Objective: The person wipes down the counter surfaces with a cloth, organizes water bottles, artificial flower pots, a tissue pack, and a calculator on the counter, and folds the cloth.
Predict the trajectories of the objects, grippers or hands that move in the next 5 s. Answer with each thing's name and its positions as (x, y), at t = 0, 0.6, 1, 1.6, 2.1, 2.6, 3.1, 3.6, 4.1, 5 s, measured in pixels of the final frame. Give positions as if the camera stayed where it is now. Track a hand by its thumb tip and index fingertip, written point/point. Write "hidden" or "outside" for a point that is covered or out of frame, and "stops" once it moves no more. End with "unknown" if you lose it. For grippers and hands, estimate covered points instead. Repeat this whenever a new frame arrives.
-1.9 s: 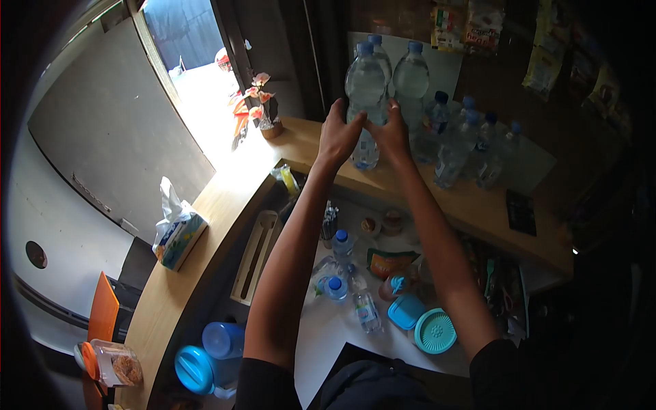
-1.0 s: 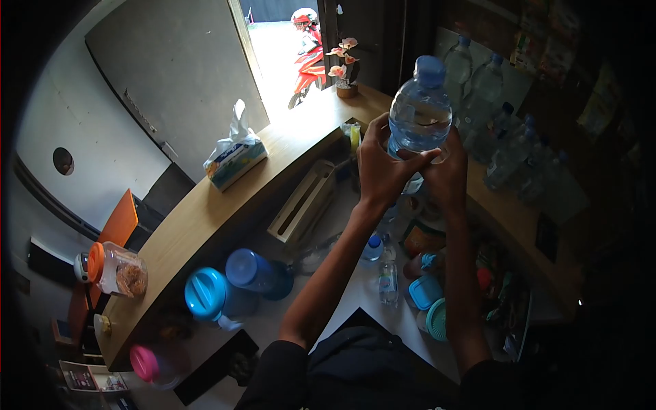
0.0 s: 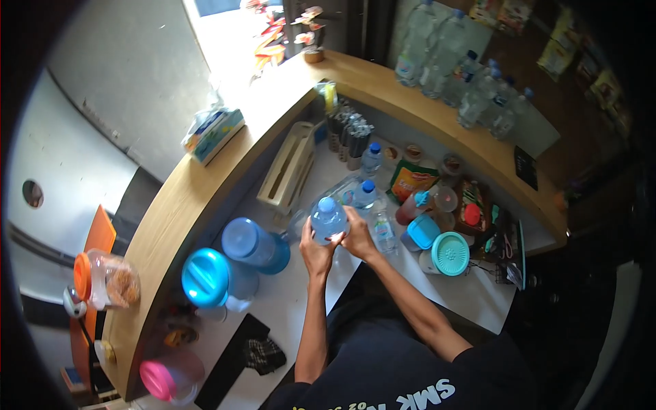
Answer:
small water bottle with light blue cap: (477, 100) (477, 100) (477, 100) (482, 92) (481, 94) (423, 182) (367, 222) stops
left hand: (343, 233)/(313, 215) (341, 252)/(332, 246) (431, 193)/(432, 187) (495, 94)/(476, 86) (489, 113)/(469, 94) (437, 233)/(405, 194) (378, 252)/(352, 228) (372, 245)/(354, 226) (401, 244)/(401, 237) (519, 121)/(511, 106)
right hand: (329, 234)/(338, 207) (361, 233)/(366, 217) (468, 151)/(473, 142) (480, 96)/(495, 88) (474, 104)/(489, 92) (416, 202)/(431, 168) (361, 232)/(374, 208) (360, 233)/(374, 207) (429, 213)/(429, 198) (509, 112)/(522, 109)

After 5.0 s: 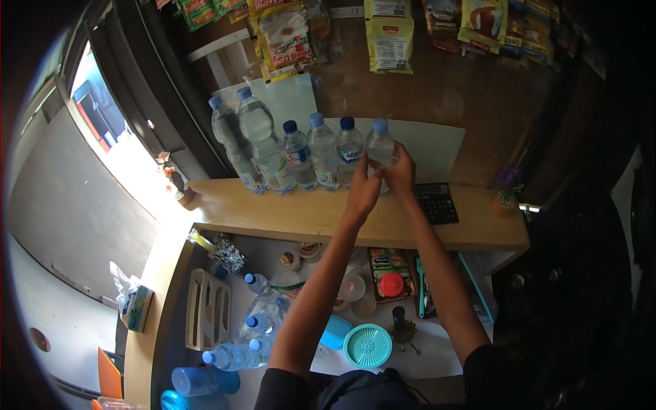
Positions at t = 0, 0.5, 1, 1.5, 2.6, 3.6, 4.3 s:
small water bottle with light blue cap: (379, 152) (369, 223) (291, 349) (289, 356) hidden hidden (288, 346)
small Aqua bottle with dark blue cap: (350, 151) (350, 151) (350, 151) (350, 151) (350, 151) (354, 166) (316, 310)
left hand: (379, 170)/(368, 153) (379, 281)/(340, 241) (307, 394)/(271, 362) (299, 385)/(276, 361) (295, 336)/(305, 324) (355, 197)/(336, 176) (310, 361)/(289, 322)
right hand: (370, 161)/(390, 142) (359, 247)/(371, 207) (289, 364)/(291, 338) (288, 363)/(287, 344) (343, 255)/(345, 248) (342, 181)/(362, 160) (303, 335)/(320, 307)

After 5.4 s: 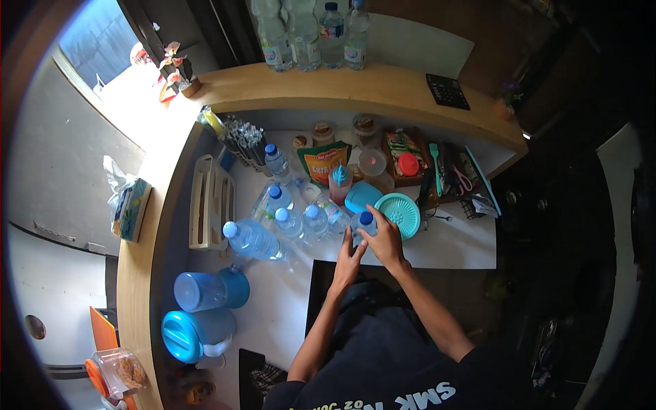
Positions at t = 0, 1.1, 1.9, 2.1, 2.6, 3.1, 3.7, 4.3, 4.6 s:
small water bottle with light blue cap: (356, 37) (357, 30) (307, 83) (270, 154) (246, 301) (240, 274) stops
left hand: (365, 241)/(348, 228) (365, 32)/(345, 31) (344, 113)/(290, 102) (321, 205)/(253, 186) (281, 324)/(243, 316) (257, 293)/(233, 284) (288, 281)/(291, 274) (344, 45)/(325, 36) (342, 33)/(332, 32)
right hand: (359, 231)/(369, 207) (351, 36)/(365, 24) (309, 100)/(306, 63) (282, 179)/(257, 127) (255, 311)/(230, 284) (243, 286)/(238, 260) (290, 243)/(283, 237) (333, 44)/(346, 25) (324, 39)/(338, 23)

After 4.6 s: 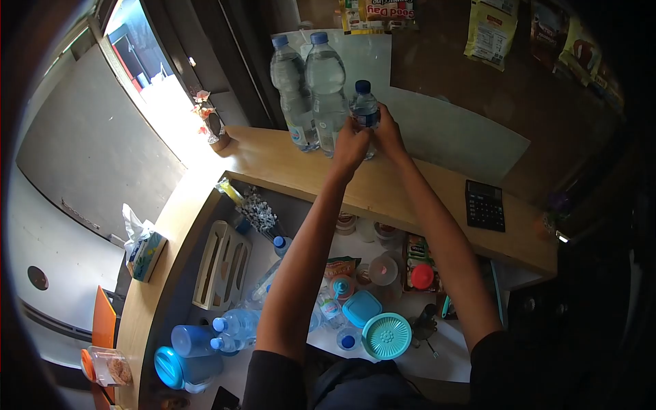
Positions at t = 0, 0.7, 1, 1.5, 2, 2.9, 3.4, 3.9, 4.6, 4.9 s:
small water bottle with dark blue cap: (364, 113) (350, 210) (307, 315) (300, 373) (312, 351) (319, 337) stops
large water bottle with light blue cap: (328, 92) (328, 92) (328, 92) (328, 92) (328, 92) (328, 92) (328, 92) (329, 97) (313, 132) (269, 173)
left hand: (369, 130)/(361, 121) (342, 277)/(323, 228) (285, 388)/(279, 332) outside/(278, 372) (305, 381)/(297, 350) (313, 355)/(308, 333) (272, 343)/(281, 344) (310, 123)/(306, 107) (330, 151)/(304, 130) (282, 221)/(247, 192)
right hand: (353, 128)/(374, 104) (334, 238)/(355, 201) (297, 338)/(307, 305) (292, 380)/(299, 361) (306, 356)/(319, 338) (309, 367)/(326, 341) (339, 275)/(342, 254) (319, 101)/(342, 84) (314, 153)/(324, 113) (261, 225)/(260, 177)

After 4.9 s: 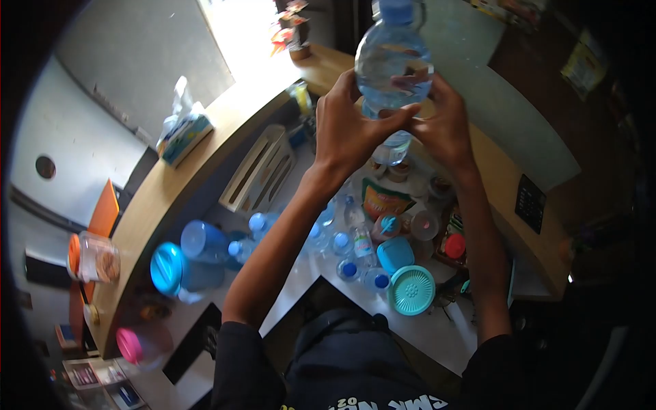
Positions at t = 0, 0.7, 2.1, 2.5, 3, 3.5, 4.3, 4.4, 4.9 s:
large water bottle with light blue cap: (394, 77) (258, 267) (267, 269) stops
large water bottle with light blue cap: (405, 32) (405, 32) (405, 32) (405, 32) (405, 32) (379, 55) (172, 256) (163, 281) (210, 295)
left hand: (413, 116)/(374, 82) (254, 303)/(228, 267) (218, 222)/(211, 220) (352, 44)/(348, 54) (395, 8)/(392, 16) (379, 75)/(373, 52) (176, 337)/(137, 296) (171, 349)/(136, 312) (214, 323)/(193, 295)
right hand: (384, 114)/(400, 71) (243, 298)/(250, 257) (346, 198)/(350, 180) (413, 56)/(429, 47) (397, 29)/(413, 23) (378, 74)/(399, 39) (181, 332)/(152, 255) (175, 348)/(142, 286) (212, 317)/(199, 287)

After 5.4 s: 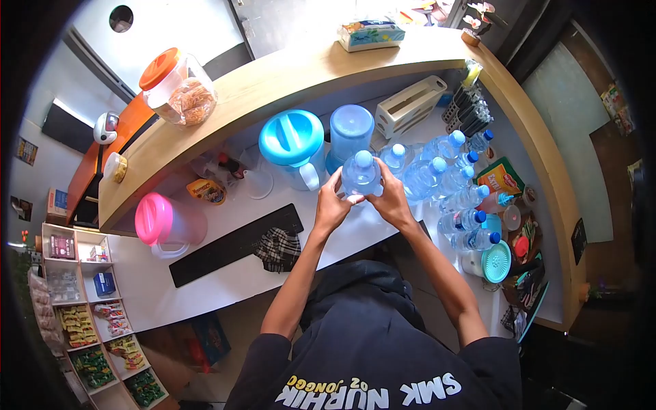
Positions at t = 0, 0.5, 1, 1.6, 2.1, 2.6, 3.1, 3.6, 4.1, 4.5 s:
black calculator: (579, 241) (579, 241) (579, 241) (579, 241) (578, 241) (573, 249) (555, 305) (483, 320) (470, 307) (474, 307)
left hand: (365, 198)/(351, 164) (357, 210)/(345, 189) (359, 249)/(361, 242) (543, 272)/(540, 267) (578, 239)/(576, 230) (572, 240)/(571, 235) (551, 304)/(552, 291) (472, 313)/(476, 307) (457, 302)/(460, 295) (463, 304)/(469, 297)
right hand: (364, 192)/(373, 156) (367, 190)/(383, 156) (394, 241)/(394, 236) (558, 293)/(557, 289) (580, 256)/(579, 259) (578, 267)/(576, 264) (550, 326)/(553, 321) (479, 340)/(485, 335) (469, 324)/(474, 320) (470, 326)/(475, 321)

